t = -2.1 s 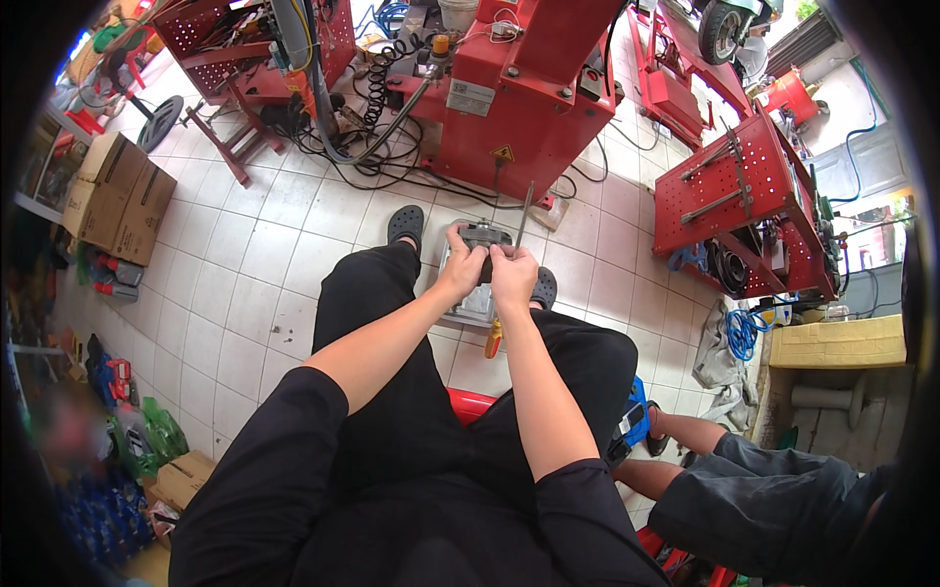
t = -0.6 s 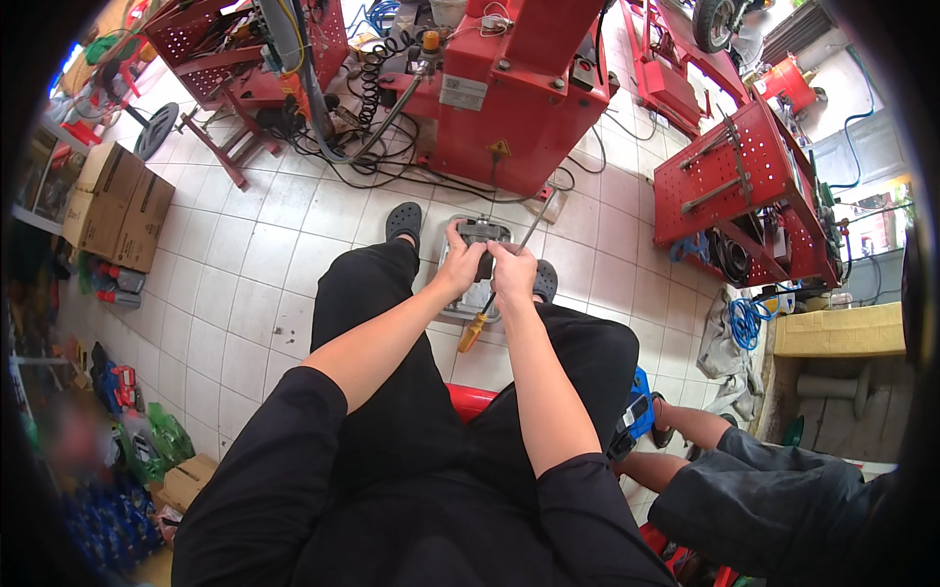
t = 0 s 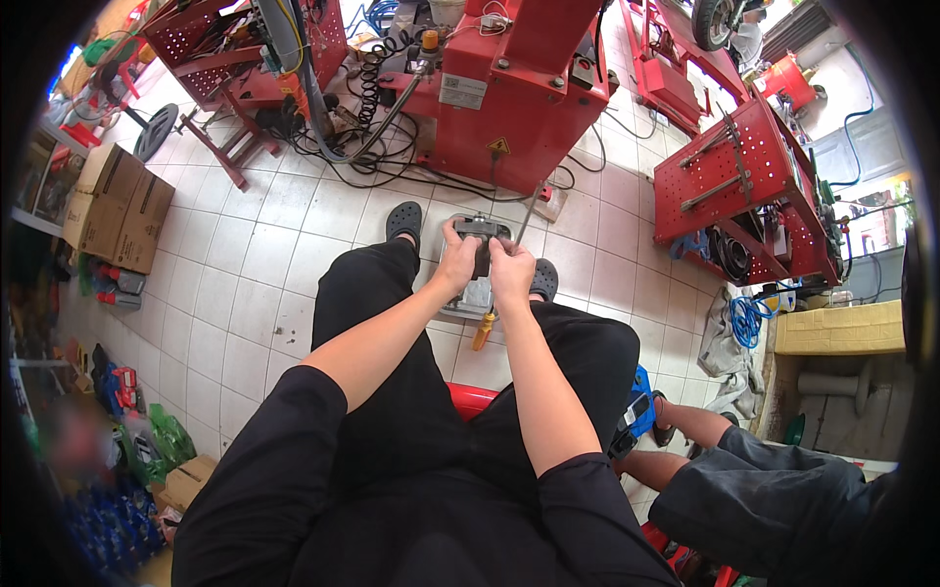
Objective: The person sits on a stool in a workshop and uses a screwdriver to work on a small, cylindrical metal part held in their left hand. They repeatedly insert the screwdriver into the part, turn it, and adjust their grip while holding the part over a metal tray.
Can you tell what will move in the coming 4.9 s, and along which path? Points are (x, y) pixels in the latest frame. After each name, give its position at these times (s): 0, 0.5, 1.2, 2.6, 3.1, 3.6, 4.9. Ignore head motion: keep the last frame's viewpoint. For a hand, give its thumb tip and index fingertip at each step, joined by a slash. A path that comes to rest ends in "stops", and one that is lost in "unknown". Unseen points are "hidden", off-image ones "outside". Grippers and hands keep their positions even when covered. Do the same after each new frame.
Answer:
cylindrical metal motor part: (479, 244) (470, 246) (464, 238) (464, 224) (426, 204) (447, 219) (446, 219)
long screwdriver with yellow and red handle: (508, 269) (514, 271) (516, 319) (522, 234) (498, 301) (480, 306) (486, 305)
left hand: (473, 239)/(460, 219) (465, 229)/(451, 221) (444, 219)/(471, 233) (438, 200)/(475, 215) (395, 184)/(435, 192) (420, 198)/(457, 203) (421, 197)/(456, 202)
right hand: (492, 241)/(494, 244) (497, 241)/(500, 247) (505, 295)/(512, 298) (513, 213)/(509, 230) (496, 290)/(480, 297) (478, 289)/(462, 300) (483, 288)/(467, 296)

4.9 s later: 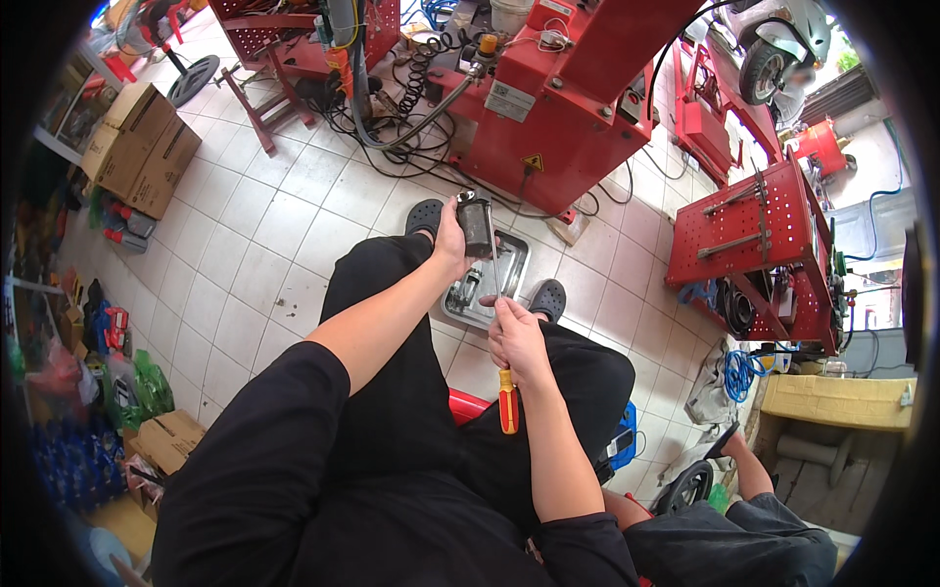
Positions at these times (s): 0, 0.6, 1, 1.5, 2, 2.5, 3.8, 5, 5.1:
cylindrical metal motor part: (474, 225) (474, 223) (470, 223) (475, 226) (464, 218) (473, 219) (470, 205) stops
long screwdriver with yellow and red handle: (499, 317) (503, 314) (520, 313) (507, 313) (512, 301) (489, 311) (485, 290) stops
left hand: (454, 198)/(487, 210) (447, 199)/(481, 212) (445, 202)/(466, 207) (449, 202)/(478, 215) (435, 196)/(464, 205) (452, 192)/(483, 206) (446, 178)/(474, 174) (469, 197)/(482, 192) (470, 197)/(483, 194)
right hand: (500, 301)/(482, 305) (503, 302)/(500, 304) (512, 302)/(515, 308) (507, 304)/(496, 312) (505, 285)/(512, 290) (488, 281)/(482, 290) (487, 277)/(474, 283) (490, 280)/(487, 280) (489, 280)/(487, 280)

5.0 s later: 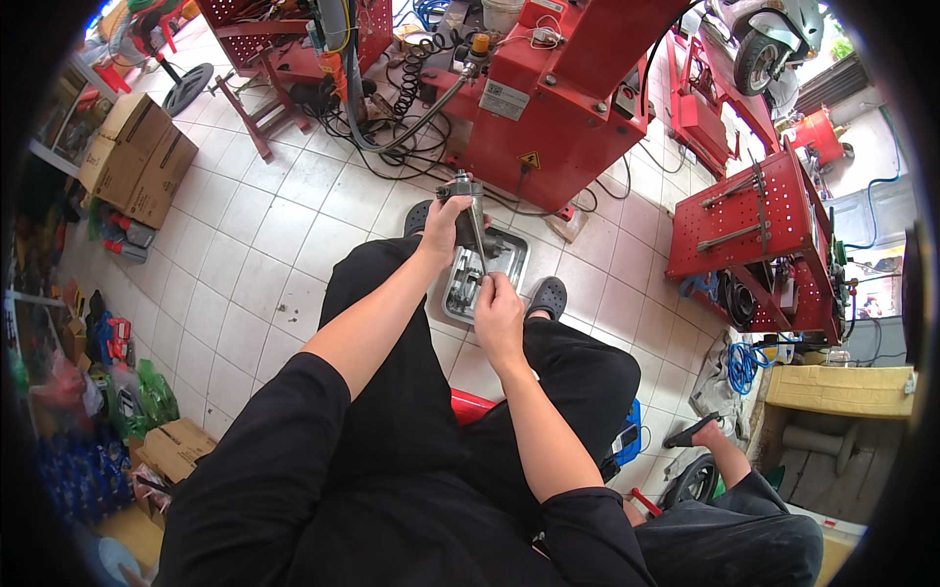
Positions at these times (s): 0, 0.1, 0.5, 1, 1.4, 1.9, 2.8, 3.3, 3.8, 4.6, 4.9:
cylindrical metal motor part: (466, 210) (467, 210) (467, 210) (458, 205) (463, 208) (467, 210) (475, 217) (478, 221) (481, 222) stops
left hand: (465, 197)/(478, 192) (466, 197)/(479, 194) (464, 199)/(481, 196) (433, 181)/(466, 185) (440, 183)/(466, 185) (444, 184)/(468, 186) (456, 190)/(472, 187) (460, 194)/(474, 190) (465, 197)/(473, 190) (474, 205)/(478, 199) (478, 205)/(477, 201)
right hand: (489, 280)/(486, 280) (488, 280)/(486, 281) (486, 280)/(485, 281) (479, 270)/(470, 279) (473, 266)/(469, 274) (474, 267)/(471, 275) (475, 264)/(475, 268) (479, 262)/(477, 268) (481, 261)/(485, 268) (497, 259)/(496, 263) (499, 259)/(501, 263)

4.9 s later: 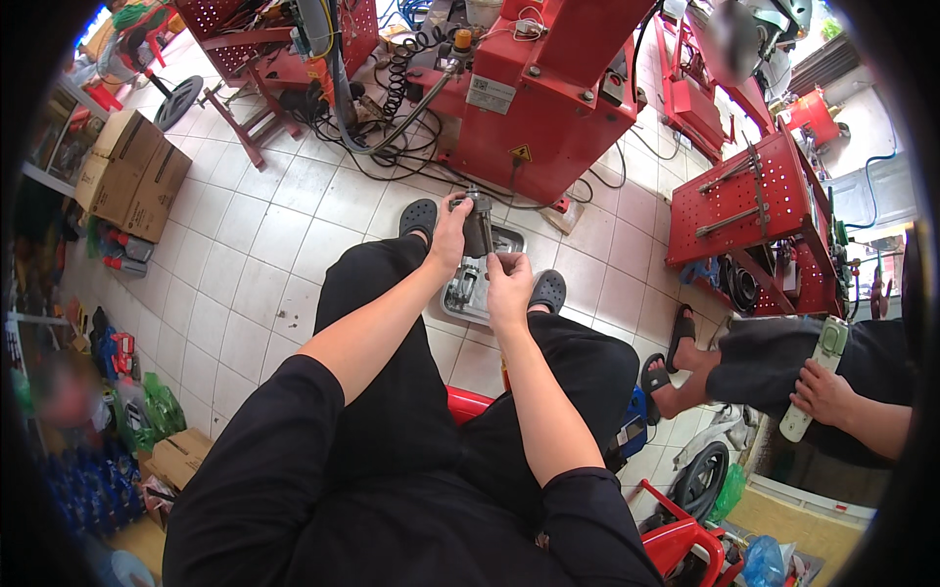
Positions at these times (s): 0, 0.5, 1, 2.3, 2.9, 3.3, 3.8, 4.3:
cylindrical metal motor part: (476, 222) (473, 218) (464, 210) (452, 207) (450, 208) (453, 207) stops
long screwdriver with yellow and red handle: (496, 298) (494, 302) (500, 297) (488, 286) (484, 286) (485, 282) (489, 284) (491, 287)
left hand: (468, 202)/(468, 197) (490, 216)/(469, 197) (478, 203)/(460, 193) (436, 188)/(455, 191) (438, 190)/(447, 188) (447, 196)/(442, 182) (442, 198)/(442, 184) (442, 199)/(451, 191)
right hand: (492, 254)/(495, 259) (487, 253)/(493, 261) (483, 257)/(483, 257) (478, 251)/(468, 263) (470, 250)/(465, 262) (471, 252)/(473, 260) (476, 252)/(479, 255) (475, 254)/(484, 259)

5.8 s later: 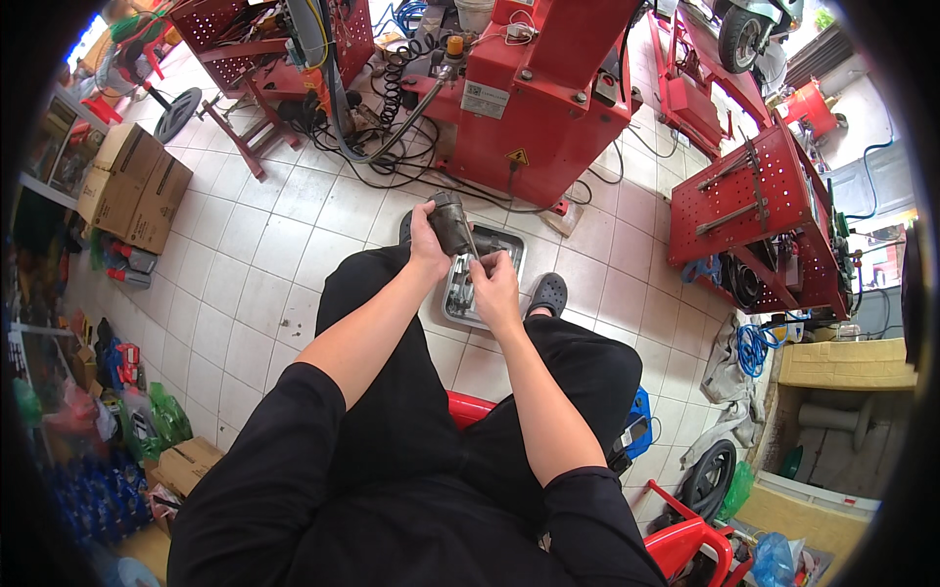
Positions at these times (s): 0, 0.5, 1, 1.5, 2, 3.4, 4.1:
cylindrical metal motor part: (449, 223) (451, 225) (450, 229) (463, 235) (464, 245) (471, 234) (459, 234)
long screwdriver with yellow and red handle: (492, 293) (494, 295) (514, 299) (507, 292) (525, 305) (535, 301) hidden
left hand: (428, 202)/(455, 204) (429, 204)/(455, 207) (428, 208)/(457, 211) (441, 208)/(474, 215) (443, 220)/(466, 227) (448, 207)/(478, 215) (440, 208)/(464, 215)
right hand: (473, 261)/(482, 265) (478, 259)/(485, 262) (502, 253)/(507, 257) (489, 247)/(488, 251) (515, 263)/(516, 270) (518, 285)/(523, 294) (526, 327)/(533, 321)

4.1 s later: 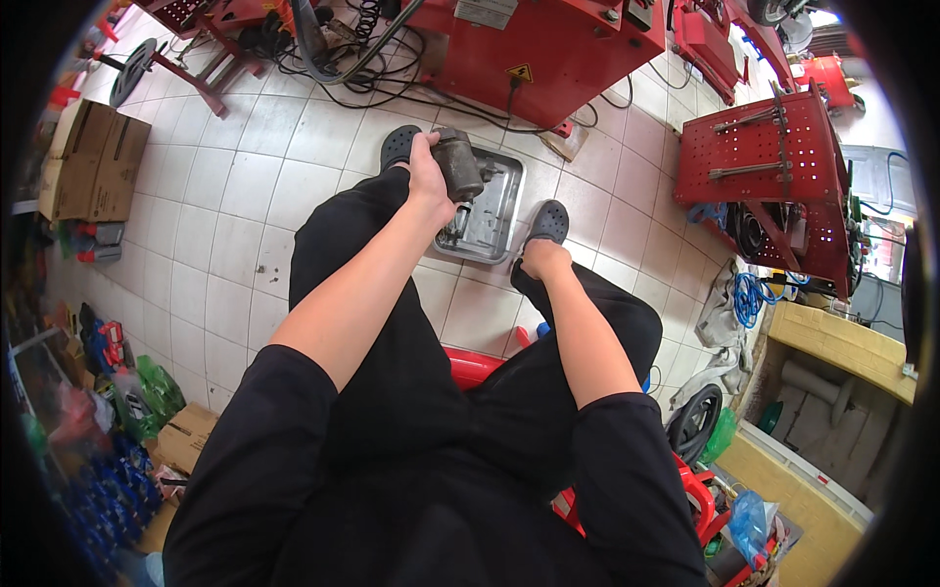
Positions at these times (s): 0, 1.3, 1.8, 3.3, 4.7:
cylindrical metal motor part: (457, 164) hidden (463, 167) (464, 169) (443, 146)
right hand: (528, 264)/(535, 257) (530, 246)/(542, 249) (538, 243)/(543, 248) (532, 252)/(533, 252) (508, 340)/(508, 333)

